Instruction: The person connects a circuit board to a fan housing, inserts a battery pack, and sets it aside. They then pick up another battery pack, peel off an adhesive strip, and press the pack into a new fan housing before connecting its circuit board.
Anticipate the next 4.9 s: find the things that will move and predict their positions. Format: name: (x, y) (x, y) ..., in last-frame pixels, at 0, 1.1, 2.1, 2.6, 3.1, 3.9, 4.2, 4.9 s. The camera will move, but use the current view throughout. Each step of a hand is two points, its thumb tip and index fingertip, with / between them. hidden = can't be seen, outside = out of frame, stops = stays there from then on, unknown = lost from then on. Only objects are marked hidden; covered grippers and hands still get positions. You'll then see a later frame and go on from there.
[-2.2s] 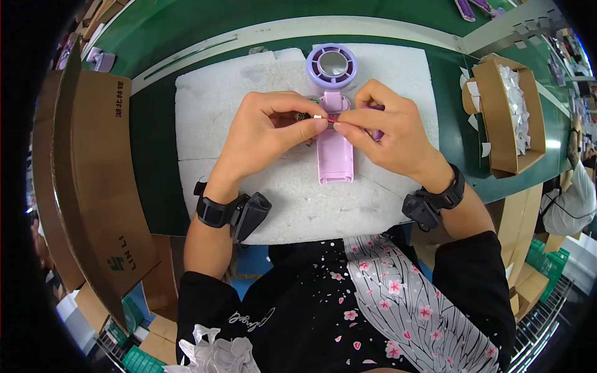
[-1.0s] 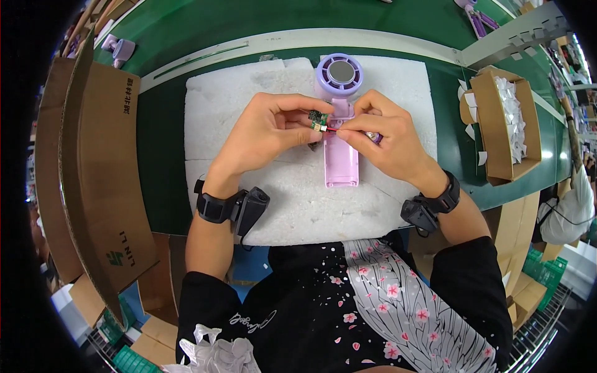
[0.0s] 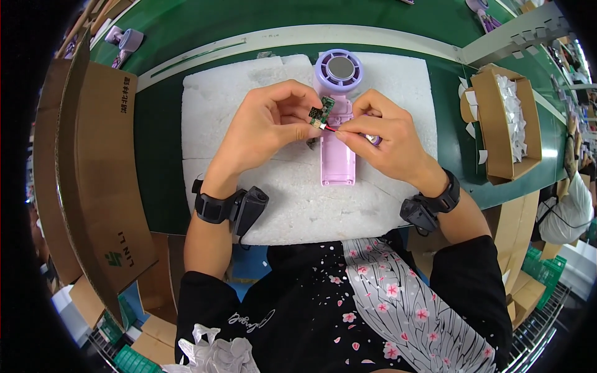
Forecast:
small green circuit board: (321, 112) (342, 115) (346, 115) (347, 117) (345, 121) (348, 121) stops
purple battery pack: hidden (372, 128) (376, 128) (376, 128) (377, 129) (383, 129) (382, 129) (384, 134)
left hand: (316, 130)/(319, 106) (322, 130)/(335, 105) (325, 126)/(333, 111) (327, 128)/(335, 113) (328, 135)/(338, 111) (331, 135)/(339, 110) (334, 132)/(340, 111) (331, 125)/(348, 114)

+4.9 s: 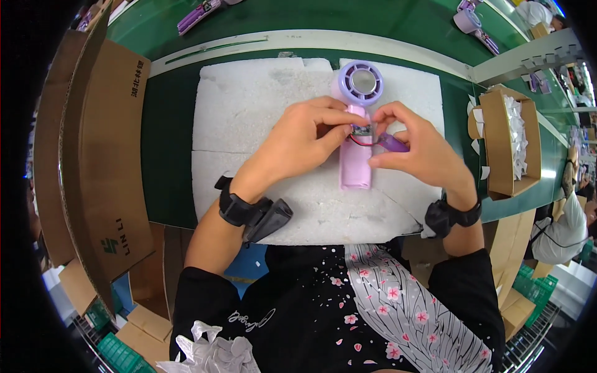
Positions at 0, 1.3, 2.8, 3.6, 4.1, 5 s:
purple handheld fan housing: (357, 123) (340, 110) (334, 113) (338, 112) (342, 114) (341, 116)
small green circuit board: (361, 130) (338, 115) (332, 115) (337, 119) (346, 120) (343, 123)
purple battery pack: (394, 144) (372, 128) (372, 129) (379, 161) (355, 167) (345, 154)
left hand: (343, 131)/(360, 121) (323, 126)/(342, 109) (317, 125)/(335, 109) (329, 131)/(340, 110) (332, 129)/(345, 112) (331, 135)/(345, 112)
right hand: (375, 147)/(376, 122) (386, 141)/(389, 136) (505, 117)/(511, 113) (394, 197)/(352, 129) (364, 197)/(350, 139) (349, 184)/(360, 161)

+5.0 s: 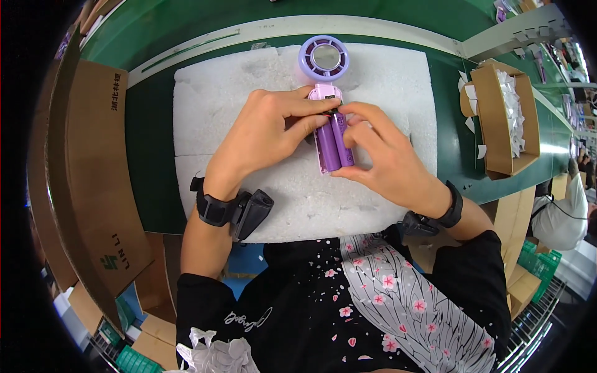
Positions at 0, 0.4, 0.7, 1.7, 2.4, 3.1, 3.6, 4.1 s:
purple handheld fan housing: (326, 104) (330, 105) (321, 109) (332, 113) (278, 13) (223, 11) stops
purple battery pack: (334, 143) (337, 142) (339, 143) (338, 150) (316, 30) outside stops
left hand: (318, 124)/(331, 99) (326, 140)/(333, 99) (333, 140)/(341, 99) (332, 144)/(342, 105) (315, 88)/(304, 48) (340, 74)/(337, 66) (358, 67)/(360, 67) (370, 65)/(375, 65)
right hand: (341, 173)/(350, 149) (344, 167)/(359, 140) (350, 170)/(370, 144) (352, 133)/(342, 116) (351, 65)/(338, 32) (344, 60)/(338, 48) (46, 208)/(46, 177) (118, 220)/(103, 198)

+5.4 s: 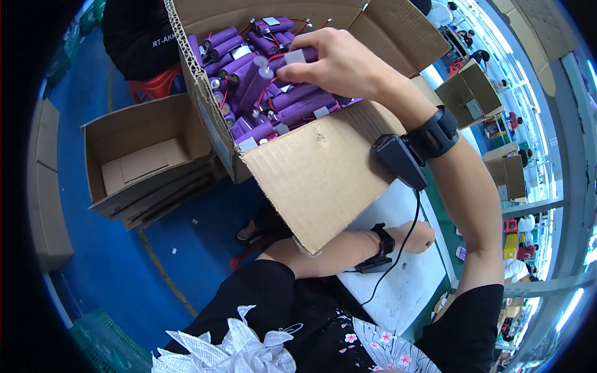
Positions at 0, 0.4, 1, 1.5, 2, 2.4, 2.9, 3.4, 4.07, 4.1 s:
purple battery pack: hidden (403, 55) (450, 213) (413, 221) (409, 247) (409, 227) (411, 221) (412, 225) (410, 226) (409, 229)
purple battery pack: hidden (356, 30) (443, 192) (367, 161) stops
purple battery pack: hidden (389, 16) (450, 182) (397, 174) stops
white adhesive backing strip: hidden hidden hidden hidden (402, 247) (409, 224) (410, 220) (411, 223) (408, 230) (406, 233)
left hand: (424, 245)/(423, 247) (420, 242)/(420, 245) (416, 246)/(416, 244) (404, 241)/(407, 237) (404, 260)/(414, 242) (406, 224)/(410, 216) (407, 216)/(415, 213) (404, 220)/(415, 213) (404, 236)/(414, 220) (404, 237)/(414, 220)
right hand: (281, 77)/(294, 61) (379, 7)/(368, 15) (450, 183)/(438, 181) (409, 196)/(407, 181) (412, 245)/(421, 236) (410, 241)/(418, 230) (412, 238)/(414, 232) (420, 239)/(418, 234) (418, 241)/(413, 240) (414, 241)/(408, 240)

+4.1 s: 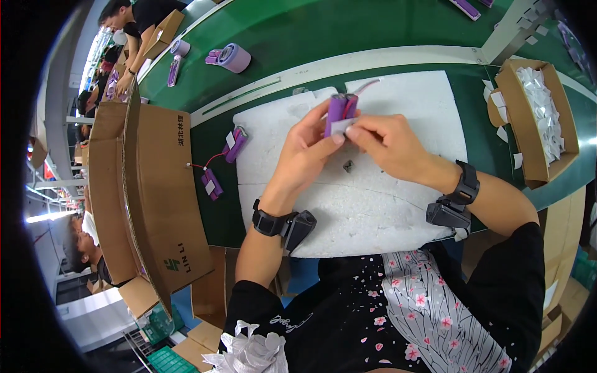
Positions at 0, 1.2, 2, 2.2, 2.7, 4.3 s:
left hand: (341, 136)/(340, 97) (351, 145)/(350, 108) (347, 142)/(345, 103) (347, 142)/(344, 103) (348, 147)/(345, 109) (322, 123)/(335, 96)
right hand: (358, 122)/(359, 124) (361, 134)/(359, 143) (353, 135)/(350, 138) (353, 135)/(351, 140) (358, 137)/(357, 147) (364, 134)/(368, 146)

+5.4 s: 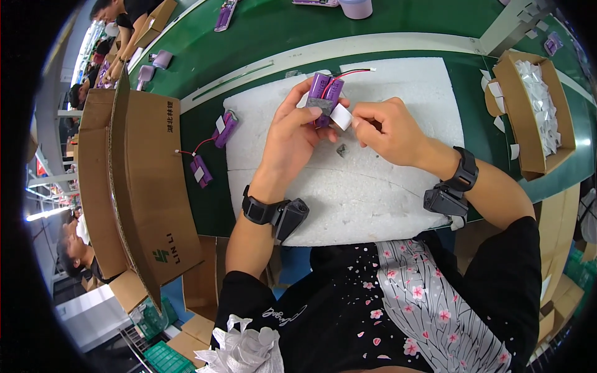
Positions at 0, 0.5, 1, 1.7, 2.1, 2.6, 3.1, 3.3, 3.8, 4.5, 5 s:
purple battery pack: (323, 100) (313, 99) (312, 98) (312, 99) (310, 100) (312, 101) (320, 104) (321, 106) (322, 107) (321, 108) (321, 113)
left hand: (315, 108)/(322, 79) (302, 98)/(314, 79) (301, 96)/(315, 80) (299, 95)/(316, 80) (297, 96)/(314, 81) (297, 97)/(316, 80) (306, 97)/(324, 82) (309, 100)/(325, 84) (313, 101)/(325, 86) stops

